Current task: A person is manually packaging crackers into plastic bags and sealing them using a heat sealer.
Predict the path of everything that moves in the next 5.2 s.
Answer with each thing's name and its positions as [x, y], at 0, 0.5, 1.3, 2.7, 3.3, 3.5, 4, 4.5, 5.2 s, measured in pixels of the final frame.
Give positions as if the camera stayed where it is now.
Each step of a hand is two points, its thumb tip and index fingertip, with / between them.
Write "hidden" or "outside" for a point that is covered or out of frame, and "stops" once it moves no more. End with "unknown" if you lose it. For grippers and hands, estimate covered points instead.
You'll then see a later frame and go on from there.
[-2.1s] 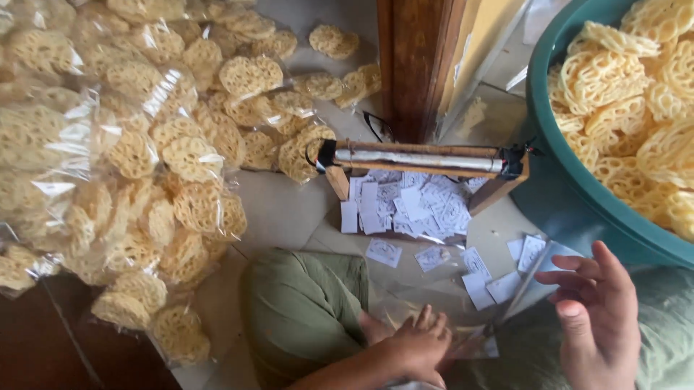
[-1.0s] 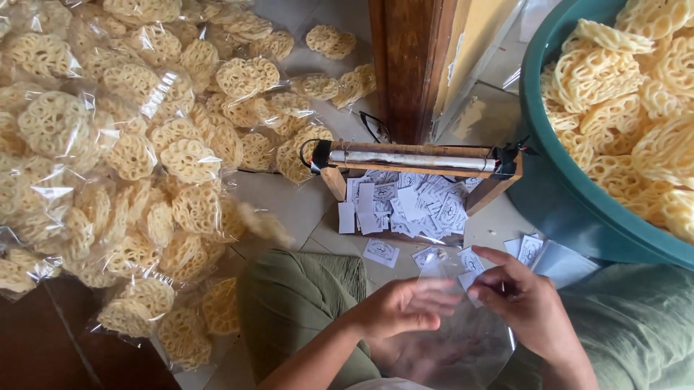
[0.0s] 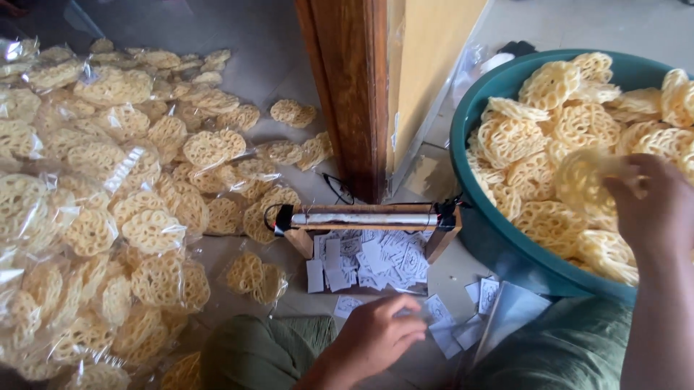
clear plastic bag: [418, 336] [426, 338] [434, 335] [452, 334] [430, 374] [421, 373] [423, 389] outside outside
round lattice cracker: [588, 182] [451, 301] [439, 355] [453, 358] outside outside outside outside outside
round lattice cracker: [609, 255] [609, 255] [609, 255] [463, 274] [439, 344] [424, 347] [423, 366] [424, 380] [420, 376]
left hand: [421, 336]/[421, 333] [422, 332]/[429, 325] [426, 349]/[431, 347] [443, 343]/[447, 333] [426, 374]/[424, 369] [413, 380]/[412, 373] outside/[409, 385] outside outside
right hand: [606, 190]/[626, 172] [495, 323]/[488, 278] [644, 249]/[582, 226] [482, 283]/[492, 252] [450, 342]/[433, 321] [439, 353]/[427, 336] [431, 374]/[435, 361] [425, 377]/[428, 369] [427, 389]/[427, 375]

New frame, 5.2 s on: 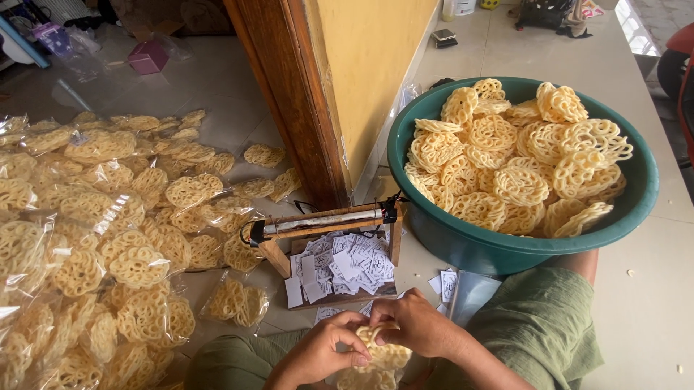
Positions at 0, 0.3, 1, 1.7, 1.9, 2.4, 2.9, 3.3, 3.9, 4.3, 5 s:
round lattice cracker: [383, 348] [382, 354] [379, 359] [378, 357] [378, 357] [378, 358] [378, 358] [378, 356] [379, 357] [376, 351] [374, 359]

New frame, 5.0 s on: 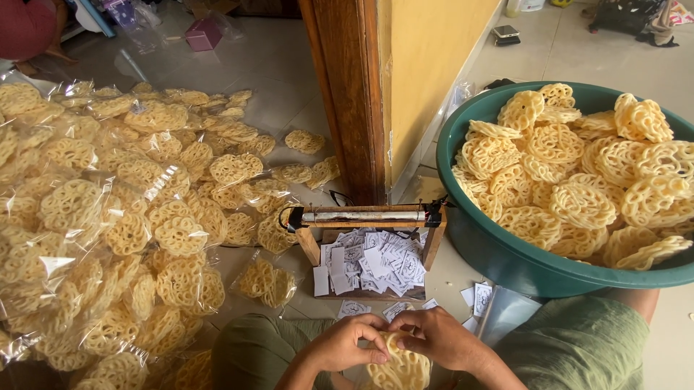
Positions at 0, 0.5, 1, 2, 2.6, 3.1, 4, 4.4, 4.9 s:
clear plastic bag: [397, 366] [397, 366] [397, 366] [398, 367] [397, 368] [396, 368] [399, 371] [398, 370] [417, 282]
round lattice cracker: [398, 363] [398, 363] [398, 362] [399, 362] [398, 362] [398, 361] [399, 369] [399, 366] [447, 265]
left hand: [386, 363]/[384, 356] [386, 363]/[384, 356] [384, 362]/[385, 355] [385, 361]/[385, 354] [384, 362]/[384, 355] [383, 362]/[384, 354] [387, 367]/[384, 360] [389, 361]/[389, 350] [349, 307]/[365, 274]
right hand: [402, 344]/[394, 335] [401, 344]/[394, 336] [401, 344]/[394, 336] [402, 347]/[394, 336] [404, 346]/[393, 336] [403, 346]/[393, 335] [397, 353]/[392, 344] [405, 363]/[383, 343] [463, 266]/[456, 241]

